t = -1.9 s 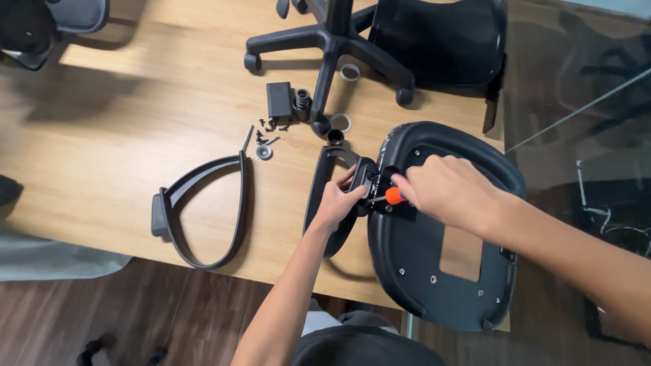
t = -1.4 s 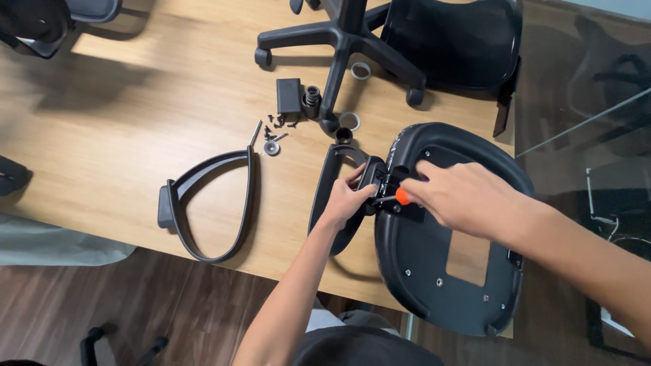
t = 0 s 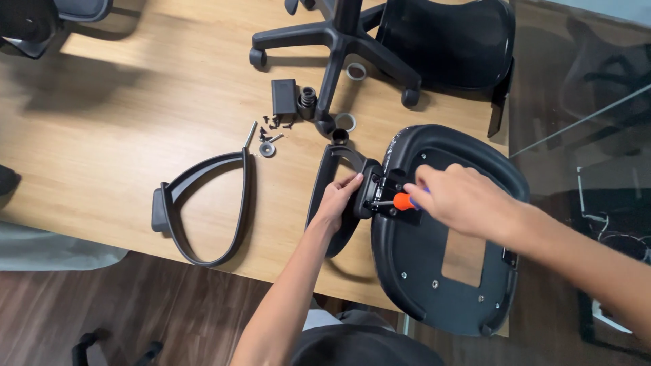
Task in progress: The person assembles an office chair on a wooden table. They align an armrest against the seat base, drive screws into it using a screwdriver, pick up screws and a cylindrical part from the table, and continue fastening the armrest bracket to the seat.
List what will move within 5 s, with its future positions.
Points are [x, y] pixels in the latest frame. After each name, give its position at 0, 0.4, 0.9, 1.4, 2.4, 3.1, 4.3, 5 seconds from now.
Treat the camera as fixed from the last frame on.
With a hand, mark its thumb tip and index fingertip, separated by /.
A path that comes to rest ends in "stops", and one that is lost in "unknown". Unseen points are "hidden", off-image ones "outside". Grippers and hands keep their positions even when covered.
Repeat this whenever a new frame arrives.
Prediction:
right hand: [406, 192]/[428, 195] [420, 213]/[422, 190] [418, 209]/[427, 189] [405, 183]/[437, 191] [412, 205]/[418, 181] [406, 190]/[421, 188] [424, 202]/[420, 178] [425, 207]/[418, 194]

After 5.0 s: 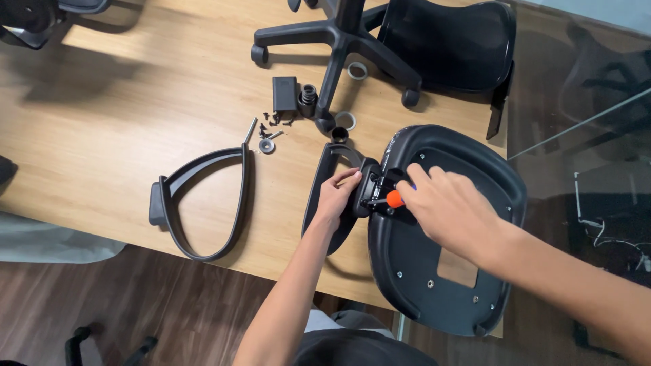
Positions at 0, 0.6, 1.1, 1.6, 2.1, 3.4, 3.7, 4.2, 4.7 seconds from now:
orange and blue screwdriver: [395, 199] [404, 196] [406, 204] [400, 201] [396, 205] [394, 210] [393, 203] [382, 203] [395, 204]
left hand: [359, 175]/[361, 171] [359, 174]/[360, 172] [359, 175]/[362, 172] [360, 175]/[362, 172] [359, 174]/[361, 173] [362, 173]/[361, 174] [362, 173]/[362, 174] [372, 187]/[363, 171] [374, 186]/[365, 171]
right hand: [423, 207]/[416, 194] [417, 206]/[421, 185] [421, 216]/[424, 192] [403, 191]/[426, 196] [396, 204]/[416, 203] [394, 224]/[414, 216] [389, 210]/[414, 208] [404, 210]/[408, 207] [394, 213]/[415, 209]

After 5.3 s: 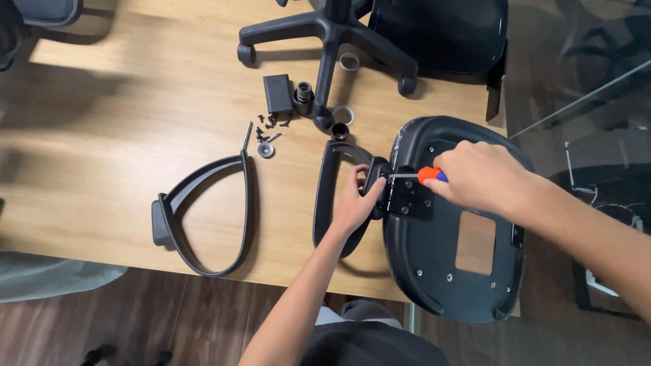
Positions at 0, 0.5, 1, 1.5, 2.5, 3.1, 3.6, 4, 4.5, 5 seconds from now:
orange and blue screwdriver: [428, 176] [426, 177] [426, 179] [424, 174] [419, 169] [337, 170] [241, 208] [217, 210] [227, 178] [226, 196]
black loop armrest: [344, 198] [345, 197] [345, 198] [344, 198] [336, 197] [321, 190] stops
left hand: [383, 182]/[369, 166] [385, 186]/[371, 166] [385, 185]/[371, 166] [386, 185]/[370, 167] [382, 186]/[363, 166] [314, 188]/[312, 173] [178, 239]/[169, 232] [174, 239]/[133, 240] [231, 177]/[244, 176] [224, 178]/[231, 187]
right hand: [428, 185]/[450, 180] [428, 186]/[452, 181] [428, 190]/[452, 182] [428, 188]/[446, 173] [424, 181]/[435, 164] [346, 179]/[359, 162] [256, 214]/[265, 202] [233, 217]/[239, 207] [237, 182]/[244, 177] [257, 139]/[260, 133]

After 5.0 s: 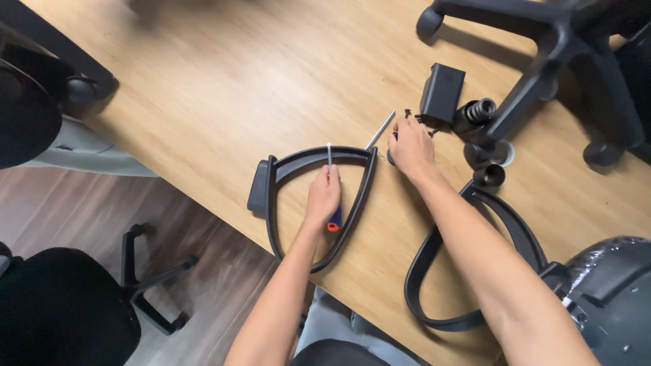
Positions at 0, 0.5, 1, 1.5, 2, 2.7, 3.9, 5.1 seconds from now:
orange and blue screwdriver: [333, 198] [337, 188] [339, 194] [342, 215] stops
black chair seat base: [605, 310] [605, 310] [605, 310] [605, 310] [605, 310] [539, 333] [546, 346] [620, 346]
black loop armrest: [470, 259] [470, 259] [470, 259] [470, 259] [470, 259] [470, 259] [441, 327] outside
small black screw: hidden [410, 125] [397, 130] [412, 136] [539, 215] hidden hidden hidden
left hand: [334, 167]/[335, 176] [345, 177]/[335, 176] [337, 174]/[332, 170] [407, 144]/[407, 133] [545, 227]/[542, 210] [634, 313]/outside [598, 286]/[550, 236] [586, 304]/[571, 330]
right hand: [390, 137]/[396, 131] [402, 125]/[408, 128] [396, 132]/[399, 128] [421, 135]/[412, 134] [548, 212]/[533, 212] [622, 335]/[612, 321] [637, 288]/[640, 290] [623, 290]/[617, 272]

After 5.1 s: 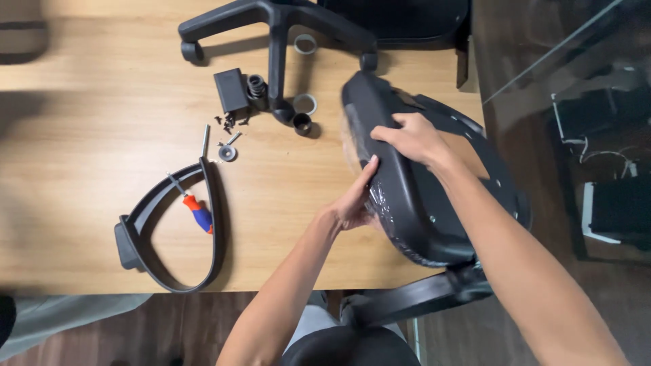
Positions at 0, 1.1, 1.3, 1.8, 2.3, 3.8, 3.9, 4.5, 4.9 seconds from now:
black chair seat base: [432, 173] [398, 165] [399, 168] [401, 173] [400, 179] [394, 167] [393, 168] [405, 183] [405, 183]
black loop armrest: [422, 297] [499, 242] [498, 241] [499, 243] [502, 247] [511, 197] [511, 196] [530, 175] [530, 175]
short black cylindrical cup: [302, 123] [302, 123] [302, 123] [302, 123] [276, 157] [265, 199] [265, 200] [259, 193] [259, 193]
left hand: [371, 158]/[403, 185] [390, 234]/[405, 230] [360, 225]/[371, 223] [275, 174]/[287, 179] [298, 178]/[289, 158] [303, 220]/[283, 199] [305, 224]/[284, 204] [286, 215]/[279, 203] [293, 213]/[299, 216]
right hand: [377, 133]/[388, 127] [342, 203]/[345, 182] [341, 210]/[342, 191] [338, 220]/[341, 197] [344, 236]/[345, 211] [345, 210]/[337, 213] [340, 203]/[332, 206] [304, 189]/[299, 187] [286, 180]/[284, 178]

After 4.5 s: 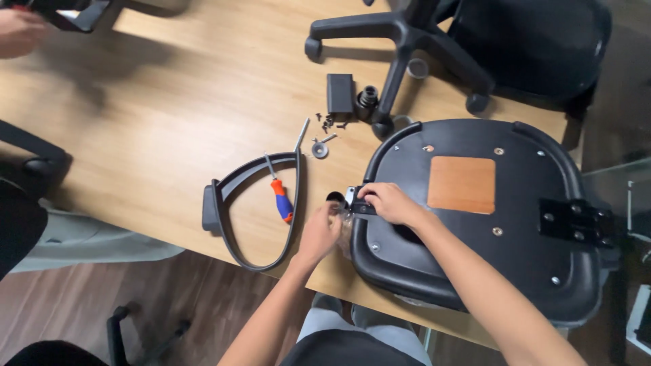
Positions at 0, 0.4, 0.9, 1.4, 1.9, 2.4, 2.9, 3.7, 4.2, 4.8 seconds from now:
orange and blue screwdriver: [279, 188] [279, 188] [279, 188] [279, 188] [279, 188] [279, 188] [279, 188] [279, 188] [279, 188] [261, 178]
left hand: [340, 217]/[335, 203] [338, 216]/[341, 220] [338, 206]/[338, 214] [335, 210]/[339, 215] [334, 206]/[340, 213] [332, 200]/[339, 206] [330, 199]/[333, 204] [331, 202]/[336, 201] [330, 204]/[337, 200] [281, 179]/[277, 173]
right hand: [366, 196]/[361, 193] [347, 183]/[344, 180] [341, 194]/[340, 190] [339, 191]/[337, 186] [340, 202]/[336, 192] [340, 211]/[337, 200] [334, 196]/[336, 198] [337, 203]/[335, 200] [336, 204]/[337, 199] [338, 204]/[343, 196]

